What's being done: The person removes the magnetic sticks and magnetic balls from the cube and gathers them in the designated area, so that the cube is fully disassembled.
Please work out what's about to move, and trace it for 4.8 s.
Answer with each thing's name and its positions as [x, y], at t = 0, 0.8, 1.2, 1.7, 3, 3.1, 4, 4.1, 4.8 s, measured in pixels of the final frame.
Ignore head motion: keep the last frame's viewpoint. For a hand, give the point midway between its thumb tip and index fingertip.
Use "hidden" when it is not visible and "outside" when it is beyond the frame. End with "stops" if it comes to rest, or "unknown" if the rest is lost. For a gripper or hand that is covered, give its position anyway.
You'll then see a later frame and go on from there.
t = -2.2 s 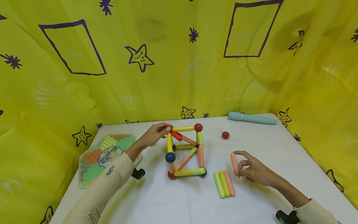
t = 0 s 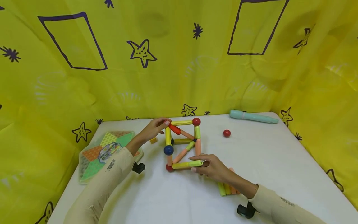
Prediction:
short light-green magnetic stick: [195, 164] [195, 158] [196, 157] [202, 149] [217, 155] [216, 155] [213, 156] stops
right hand: [194, 165] [193, 161] [193, 161] [200, 154] [217, 156] [216, 157] [217, 156] [218, 156] [182, 165]

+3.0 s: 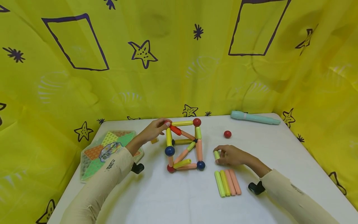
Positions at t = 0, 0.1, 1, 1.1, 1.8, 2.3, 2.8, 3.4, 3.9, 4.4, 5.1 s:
long yellow magnetic stick: [182, 164] [182, 164] [182, 164] [182, 164] [182, 163] [182, 162] [189, 163] [218, 160] [241, 167] [242, 176] [238, 179]
right hand: [217, 157] [216, 158] [217, 157] [218, 156] [181, 165] [182, 164] [193, 165] [223, 158] [242, 163] [238, 170] [238, 168]

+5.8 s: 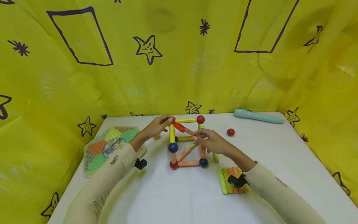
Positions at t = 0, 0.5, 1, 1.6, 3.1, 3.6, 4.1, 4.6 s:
short red magnetic stick: [179, 128] [179, 126] [180, 126] [188, 132] [222, 155] [221, 155] [222, 159] hidden
right hand: [196, 138] [181, 129] [178, 128] [189, 131] [223, 157] [224, 154] [214, 152] [202, 149]

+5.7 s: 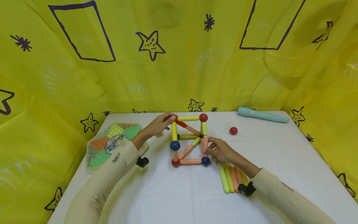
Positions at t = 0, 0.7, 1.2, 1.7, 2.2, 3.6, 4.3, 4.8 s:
long pink magnetic stick: [205, 146] [206, 146] [206, 147] [205, 147] [207, 150] [241, 156] [252, 175] [252, 179]
right hand: [206, 148] [206, 149] [206, 150] [206, 150] [207, 155] [241, 155] [250, 168] [249, 172]

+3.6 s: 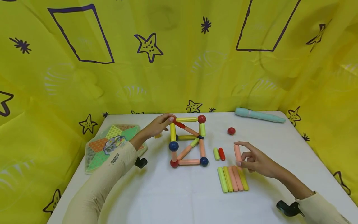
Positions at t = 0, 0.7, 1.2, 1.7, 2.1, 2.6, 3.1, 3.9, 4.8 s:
long pink magnetic stick: [238, 155] [248, 173] [249, 178] [249, 179] stops
short light-green magnetic stick: [202, 129] [202, 129] [202, 129] [202, 129] [202, 129] [202, 129] [203, 130] [212, 139] [228, 153]
right hand: [238, 154] [247, 168] [246, 171] [245, 170] [240, 154] [207, 131] [204, 126] [211, 133] [229, 155]

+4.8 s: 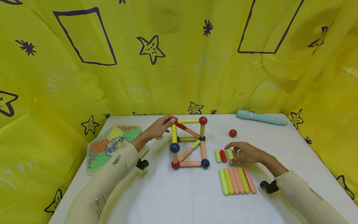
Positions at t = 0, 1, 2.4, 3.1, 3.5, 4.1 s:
magnetic stick-and-ball cube frame: [190, 144] [190, 144] [181, 148] stops
blue magnetic ball: [175, 147] [175, 147] [200, 147] stops
left hand: [179, 120] [179, 120] [169, 147] [170, 118] [175, 120] [175, 121]
right hand: [230, 157] [232, 152] [199, 139] [207, 139] [199, 150] [198, 150]

